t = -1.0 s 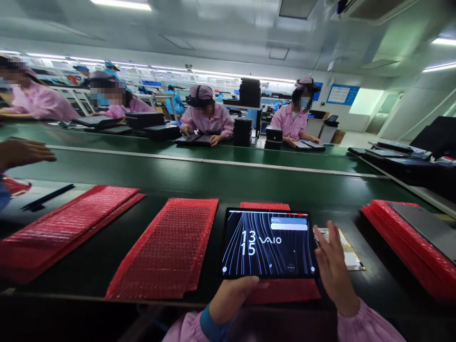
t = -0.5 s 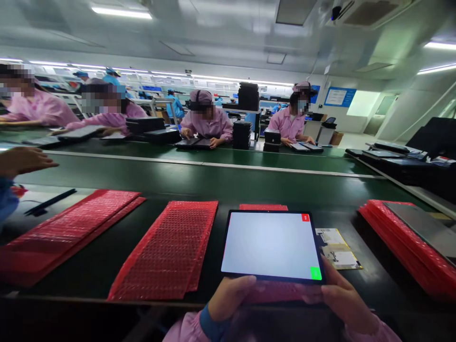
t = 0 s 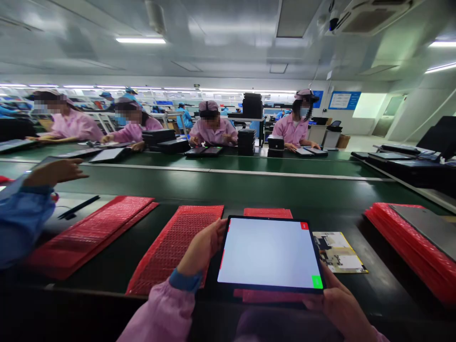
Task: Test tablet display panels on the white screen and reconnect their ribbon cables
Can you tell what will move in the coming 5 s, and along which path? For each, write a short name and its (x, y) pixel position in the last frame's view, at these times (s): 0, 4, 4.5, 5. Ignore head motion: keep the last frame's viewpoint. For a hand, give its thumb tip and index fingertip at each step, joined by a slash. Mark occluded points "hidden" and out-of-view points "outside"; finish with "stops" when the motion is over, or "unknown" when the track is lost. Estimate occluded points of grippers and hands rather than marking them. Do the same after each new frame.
tablet display panel: (271, 253) (292, 267) (290, 264) (294, 264)
left hand: (230, 224)/(235, 224) (249, 326)/outside (247, 313)/(247, 337) (243, 295)/(240, 315)

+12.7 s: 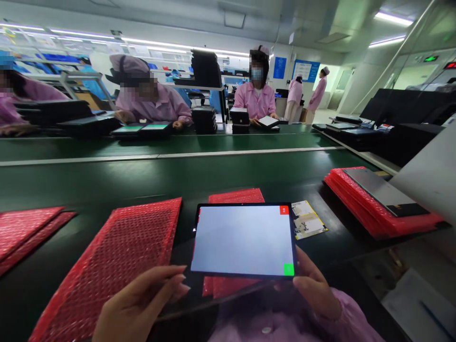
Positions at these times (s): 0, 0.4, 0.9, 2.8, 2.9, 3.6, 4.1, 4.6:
tablet display panel: (243, 239) (240, 244) (240, 244) (231, 248) (228, 247) (228, 247) (230, 248) (259, 222)
left hand: (183, 278)/(179, 273) (187, 253)/(187, 248) (192, 245)/(193, 242) (192, 246)/(194, 242) (191, 248)/(193, 242) (193, 248)/(192, 242) (194, 248)/(192, 241) (219, 256)/(212, 236)
right hand: (293, 283)/(288, 245) (292, 288)/(287, 249) (291, 288)/(285, 248) (267, 298)/(252, 307) (245, 258)/(235, 253) (306, 210)/(297, 206) (302, 212)/(294, 207) (288, 248)/(280, 236)

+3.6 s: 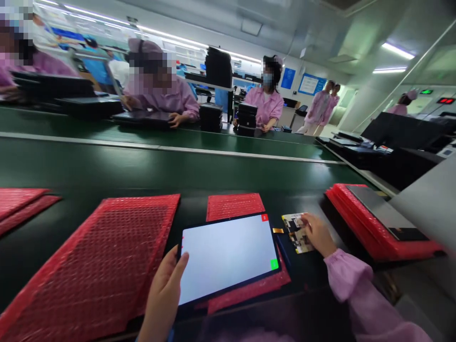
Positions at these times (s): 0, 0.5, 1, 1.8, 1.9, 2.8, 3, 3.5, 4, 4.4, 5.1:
tablet display panel: (228, 255) (230, 255) (266, 228) (256, 233) (255, 233) (255, 238) stops
orange ribbon cable: (278, 231) (278, 231) (278, 231) (260, 223) (261, 223) (261, 220) (260, 220) (259, 222) (259, 222) (260, 221) (324, 230)
blue pen: (283, 251) (283, 251) (283, 251) hidden hidden (303, 287) (277, 261) (267, 264) (281, 265) (295, 266) (285, 277)
left hand: (191, 251)/(189, 244) (193, 251)/(189, 243) (218, 264)/(212, 240) (247, 249)/(250, 229) (246, 250)/(250, 230) (239, 236)/(238, 220) (238, 236)/(238, 221) (238, 239)/(240, 224) (238, 238)/(239, 224) (237, 234)/(237, 221) (105, 257)/(104, 245)
right hand: (309, 223)/(300, 217) (305, 224)/(297, 218) (294, 264)/(286, 249) (246, 280)/(245, 268) (246, 284)/(245, 272) (300, 271)/(289, 266) (271, 245)/(267, 254) (253, 248)/(261, 267) (269, 244)/(272, 261) (292, 255)/(291, 250) (314, 231)/(317, 218)

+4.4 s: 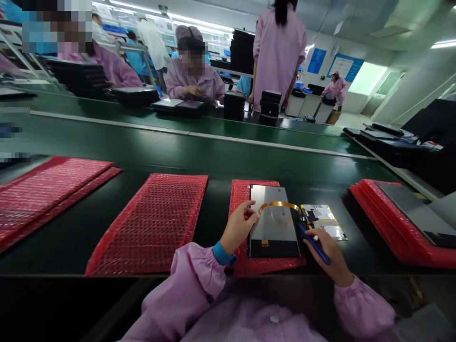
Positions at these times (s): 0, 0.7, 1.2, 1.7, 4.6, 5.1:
tablet display panel: (272, 221) (272, 221) (271, 222) (270, 217) (261, 224) (261, 224)
red bubble-wrap bag: (153, 222) (153, 222) (153, 222) (153, 222) (160, 227) (163, 225)
orange ribbon cable: (280, 204) (344, 222) stops
left hand: (257, 214)/(257, 203) (158, 215)/(155, 207) (261, 283)/(249, 231) (255, 277)/(247, 227) (119, 225)/(113, 232) (133, 216)/(128, 225)
right hand: (308, 240)/(307, 236) (331, 221)/(336, 211) (279, 241)/(288, 221) (292, 228)/(297, 209) unknown

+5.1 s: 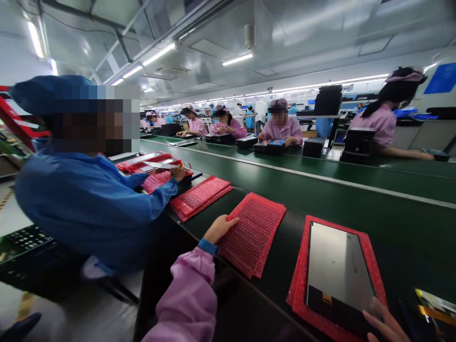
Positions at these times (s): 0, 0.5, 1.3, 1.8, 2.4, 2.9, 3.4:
tablet display panel: hidden hidden hidden hidden (379, 284) (356, 272) (333, 260)
red bubble-wrap bag: (251, 231) (307, 272) outside (287, 255) (339, 301) (314, 272) (308, 253)
left hand: (238, 217)/(234, 223) (275, 254)/(273, 253) (294, 308)/(288, 310) (273, 235)/(270, 231) (323, 269)/(318, 262) (315, 260)/(313, 256) (310, 282)/(300, 249)

